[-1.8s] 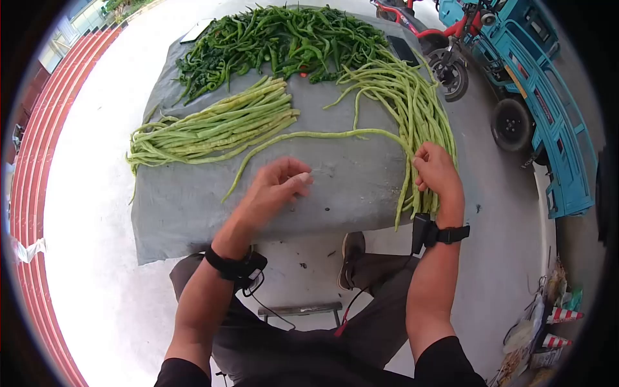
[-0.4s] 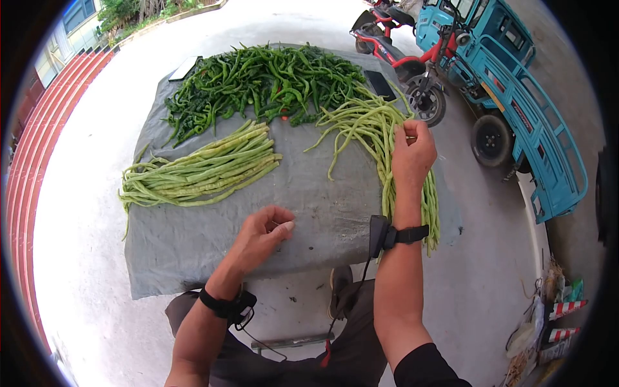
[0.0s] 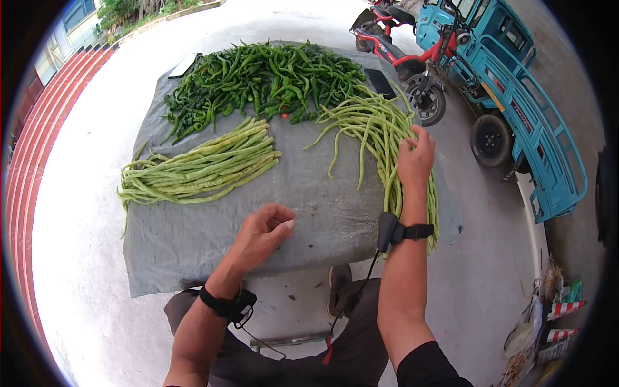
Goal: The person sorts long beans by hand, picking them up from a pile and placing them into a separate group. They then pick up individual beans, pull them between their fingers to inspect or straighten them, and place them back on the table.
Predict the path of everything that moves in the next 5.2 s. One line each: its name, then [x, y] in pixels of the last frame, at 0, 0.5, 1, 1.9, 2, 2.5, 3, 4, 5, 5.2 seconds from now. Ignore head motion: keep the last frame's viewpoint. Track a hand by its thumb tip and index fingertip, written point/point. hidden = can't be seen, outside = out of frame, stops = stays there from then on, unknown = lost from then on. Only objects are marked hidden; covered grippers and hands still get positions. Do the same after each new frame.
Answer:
long green bean: [397, 134] [382, 139] [370, 143] [396, 145] [403, 148] [392, 153] [399, 147] hidden hidden hidden
left hand: [292, 223]/[292, 219] [295, 227]/[295, 222] [293, 229]/[293, 224] [293, 231]/[293, 225] [293, 232]/[293, 225] [295, 231]/[294, 225] [293, 230]/[293, 224] [293, 239]/[291, 227] [288, 248]/[285, 237] [282, 245]/[278, 234]
right hand: [405, 143]/[415, 127] [392, 152]/[391, 143] [365, 169]/[357, 167] [406, 144]/[403, 131] [418, 150]/[415, 141] [394, 157]/[392, 145] [401, 146]/[404, 144] [380, 217]/[383, 209] [377, 215]/[382, 210] [347, 209]/[352, 202]

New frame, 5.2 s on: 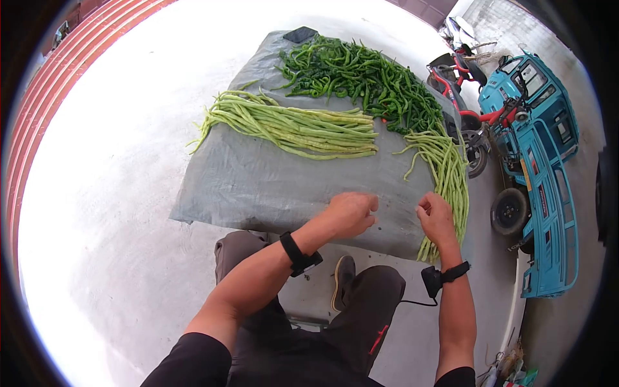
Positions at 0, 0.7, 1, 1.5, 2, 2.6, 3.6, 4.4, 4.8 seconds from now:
long green bean: hidden [281, 144] [272, 137] [301, 148] [325, 209] [372, 275] [308, 263] [311, 284] [316, 274]
left hand: [372, 217]/[370, 208] [356, 164]/[350, 159] [349, 165]/[344, 161] [343, 199]/[341, 199] [350, 225]/[366, 219] [355, 274]/[371, 264] [261, 254]/[284, 242] [253, 254]/[265, 253] [275, 268]/[292, 261]
right hand: [418, 210]/[423, 206] [328, 171]/[330, 161] [332, 173]/[332, 162] [375, 197]/[375, 193] [401, 281]/[404, 273] [437, 326]/[435, 322] [426, 323]/[417, 325] [402, 328]/[400, 322] [396, 326]/[398, 321]

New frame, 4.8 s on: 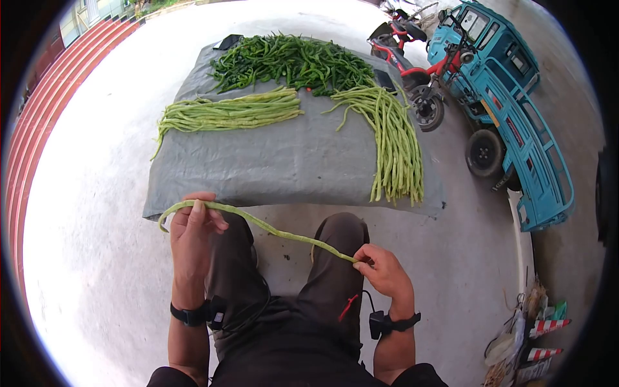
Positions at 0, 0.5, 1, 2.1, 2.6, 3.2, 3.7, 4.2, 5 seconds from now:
long green bean: [253, 221] [326, 231] [433, 184] [424, 91] [405, 116] hidden hidden hidden hidden
left hand: [197, 201]/[212, 197] [319, 233]/[330, 225] [300, 213]/[299, 196] [239, 205]/[236, 202] [243, 202]/[240, 199] [244, 203]/[240, 201] [240, 204]/[236, 202] [234, 204]/[230, 202] [233, 206]/[229, 204]
right hand: [357, 265]/[359, 260] [338, 246]/[341, 219] [431, 180]/[430, 171] [422, 78]/[424, 84] [408, 98]/[410, 95] [370, 116]/[370, 112] [275, 133]/[273, 119] [268, 130]/[269, 125] [275, 147]/[276, 143]

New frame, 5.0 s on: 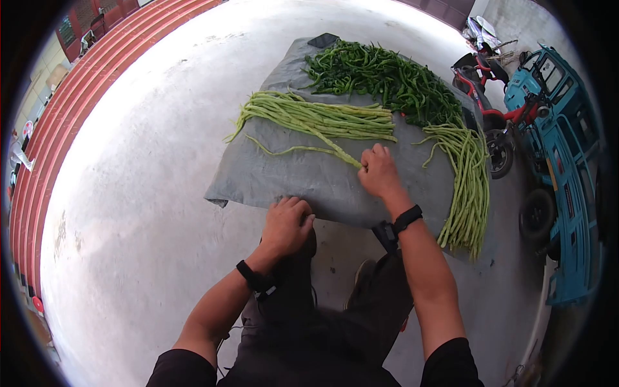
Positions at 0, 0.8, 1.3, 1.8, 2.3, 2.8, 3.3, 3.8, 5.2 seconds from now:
thin long green bean: [302, 148] [324, 170] [321, 169] [330, 195] [333, 232] [357, 231] [402, 268] [433, 268] [537, 218]
bumpy long green bean: [314, 133] [329, 149] stops
left hand: [311, 219]/[307, 216] [313, 218]/[309, 215] [315, 219]/[310, 216] [341, 215]/[343, 211] [319, 205]/[331, 206] [355, 233]/[368, 234] [385, 273]/[386, 269] [388, 282]/[390, 278] [317, 224]/[314, 218]
right hand: [364, 168]/[367, 165] [387, 188]/[388, 185] [378, 205]/[380, 202] [368, 239]/[362, 235] [380, 296]/[373, 289] [369, 301]/[369, 289] [411, 267]/[415, 258] [450, 258]/[443, 258] [562, 200]/[558, 200]

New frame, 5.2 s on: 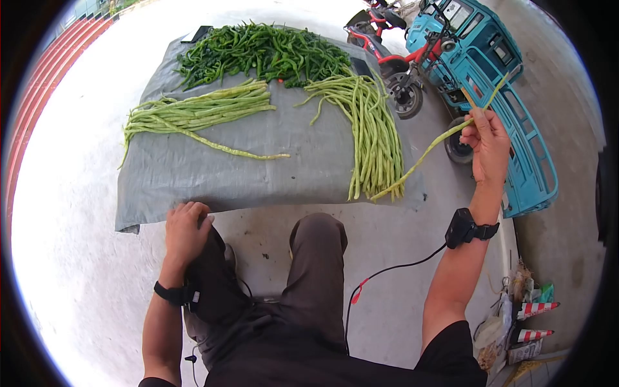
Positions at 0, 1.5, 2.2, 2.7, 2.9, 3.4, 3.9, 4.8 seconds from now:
bumpy long green bean: [208, 143] [208, 143] [203, 136] [218, 161] [226, 168] [221, 191] [241, 216] [294, 183]
left hand: [210, 218]/[206, 214] [219, 209]/[214, 207] [215, 213]/[207, 209] [212, 216]/[207, 212] [214, 217]/[208, 213] [232, 205]/[236, 202] [214, 194]/[227, 187] [265, 144]/[272, 143]
right hand: [478, 110]/[473, 112] [332, 112]/[332, 111] [281, 168]/[287, 164] [315, 194]/[321, 191] [323, 202]/[327, 199] [313, 241]/[313, 240] [326, 270]/[325, 268] [359, 262]/[359, 262]

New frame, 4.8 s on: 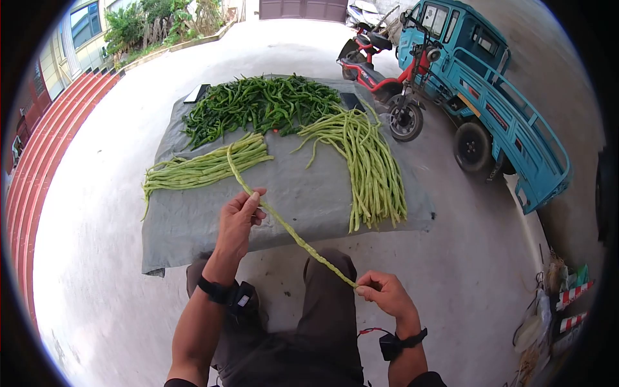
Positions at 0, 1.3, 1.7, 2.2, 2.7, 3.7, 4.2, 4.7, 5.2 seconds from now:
bumpy long green bean: [284, 224] [388, 174] [387, 171] hidden hidden hidden hidden hidden hidden
slender long green bean: hidden hidden hidden hidden [196, 185] [203, 205] [225, 238] [232, 250] [241, 260]
left hand: [257, 194]/[265, 193] [284, 207]/[287, 206] [235, 237]/[237, 235] [224, 233]/[227, 231] [212, 197]/[206, 184] [218, 205]/[216, 203] [245, 238]/[245, 232] [255, 250]/[256, 243] [261, 259]/[263, 249]
right hand: [358, 289]/[359, 289] [397, 200]/[397, 201] [399, 212]/[400, 210] [307, 256]/[309, 247] [308, 257]/[312, 251] [307, 254]/[312, 252] [308, 255]/[313, 253] [309, 256]/[314, 254] [277, 240]/[271, 244]

